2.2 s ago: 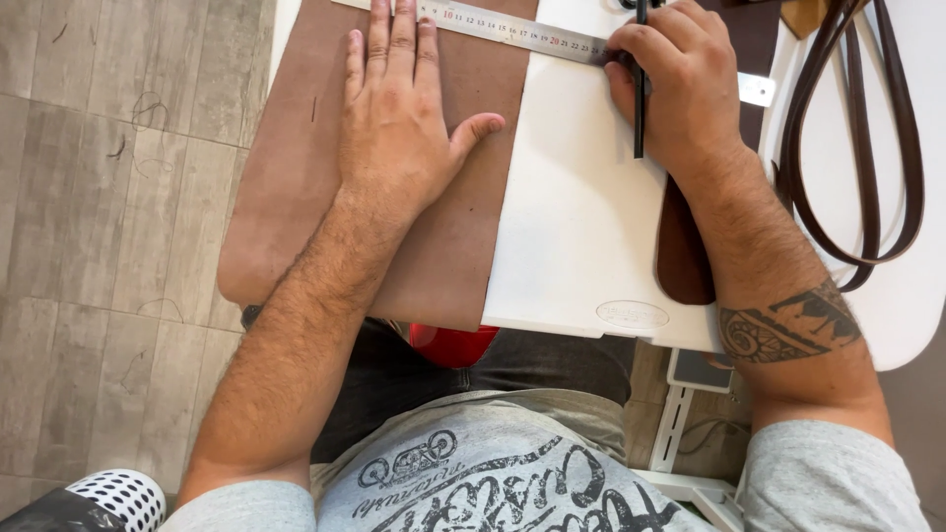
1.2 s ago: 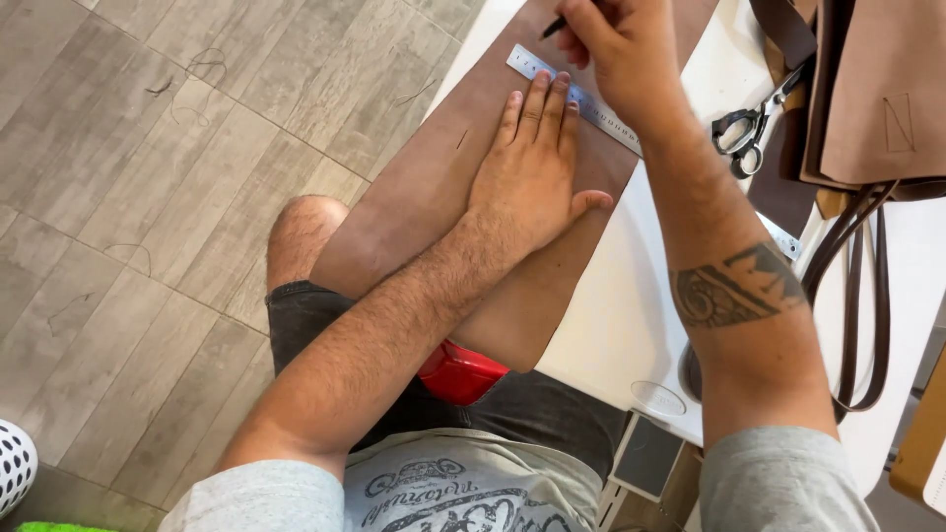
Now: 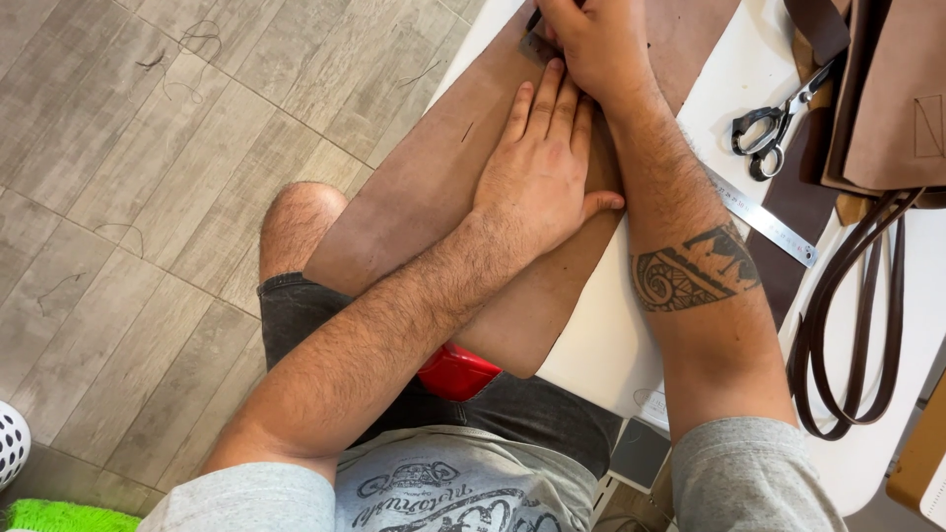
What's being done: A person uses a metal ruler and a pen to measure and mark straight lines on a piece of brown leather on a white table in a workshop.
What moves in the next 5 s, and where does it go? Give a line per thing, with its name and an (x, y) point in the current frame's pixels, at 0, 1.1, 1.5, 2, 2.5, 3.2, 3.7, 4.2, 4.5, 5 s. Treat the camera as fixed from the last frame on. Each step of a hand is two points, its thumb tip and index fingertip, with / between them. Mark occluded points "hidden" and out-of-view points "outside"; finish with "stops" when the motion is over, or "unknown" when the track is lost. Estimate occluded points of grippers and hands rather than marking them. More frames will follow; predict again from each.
metal ruler: (720, 189) (684, 168) (809, 144) outside (828, 447) (550, 305) (565, 224) (567, 199) (571, 202) (573, 214)
black pen: (537, 18) (712, 210) (842, 230) (933, 521) outside (552, 417) (527, 485) (533, 456) (536, 448) (532, 428)
large light brown leather piece: (510, 170) (510, 170) (563, 165) (584, 181) (662, 284) stops
left hand: (628, 200)/(585, 89) (623, 190)/(626, 153) (586, 321)/(611, 234) (706, 146)/(701, 65) unknown
right hand: outside/(554, 31) (709, 199)/(727, 185) (804, 213)/(835, 202) (898, 477)/(917, 468) (800, 509)/(798, 509) (518, 397)/(543, 356) (486, 465)/(517, 448) (513, 430)/(523, 422) (531, 413)/(525, 420) (522, 406)/(508, 399)

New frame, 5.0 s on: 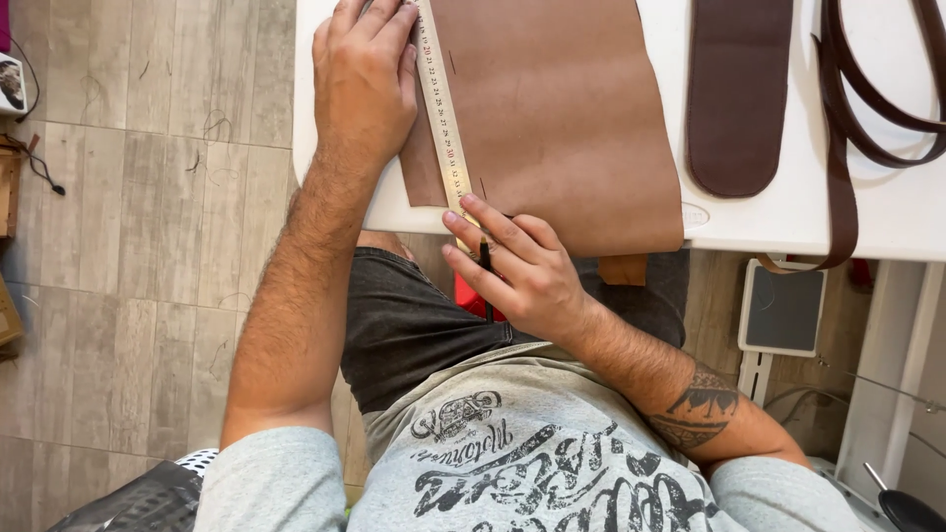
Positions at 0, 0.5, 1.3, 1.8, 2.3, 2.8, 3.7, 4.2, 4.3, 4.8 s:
black pen: (486, 273) (486, 293) (487, 284) (486, 279) (491, 280) (490, 277) (495, 272) stops
left hand: (408, 41)/(414, 4) (409, 48)/outside (416, 53)/(415, 25) (418, 53)/(414, 31) (417, 52)/(412, 42) (418, 54)/(416, 49) stops

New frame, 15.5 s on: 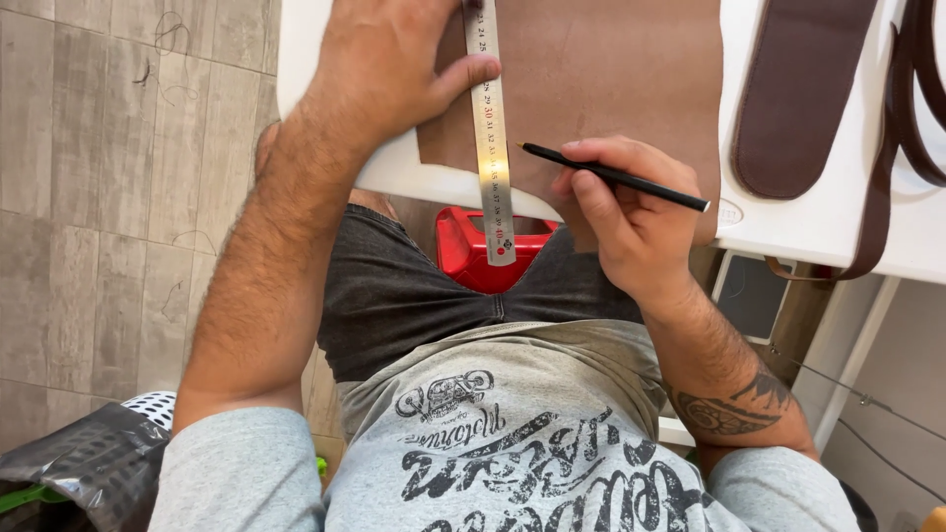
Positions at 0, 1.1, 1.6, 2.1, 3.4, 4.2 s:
black pen: (613, 176) (538, 81) stops
left hand: (496, 67)/(458, 11) (488, 171)/(477, 7) stops
right hand: (581, 165)/(566, 153) (505, 123)/(524, 84) stops

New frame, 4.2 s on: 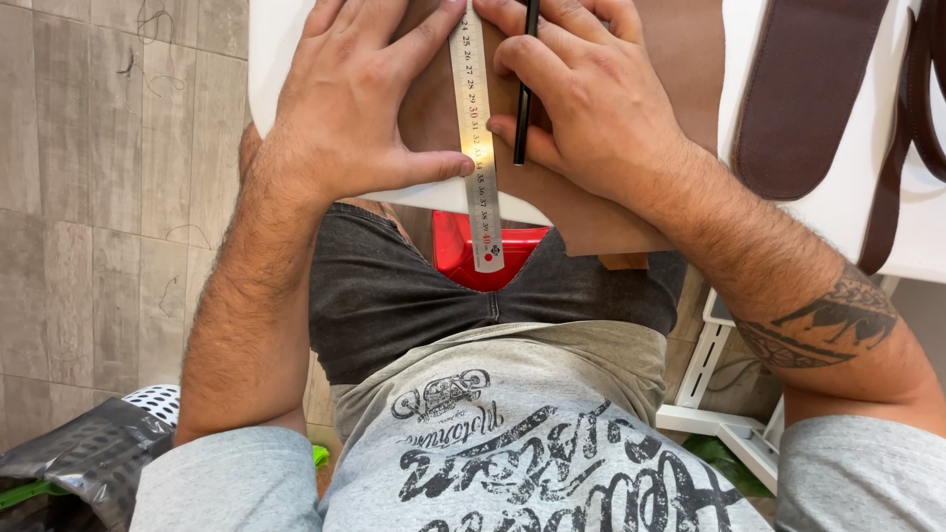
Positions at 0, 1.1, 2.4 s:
black pen: (526, 74) (574, 75) (568, 81)
right hand: (488, 124)/(513, 76) (542, 57)/(528, 27) (511, 106)/(528, 124)

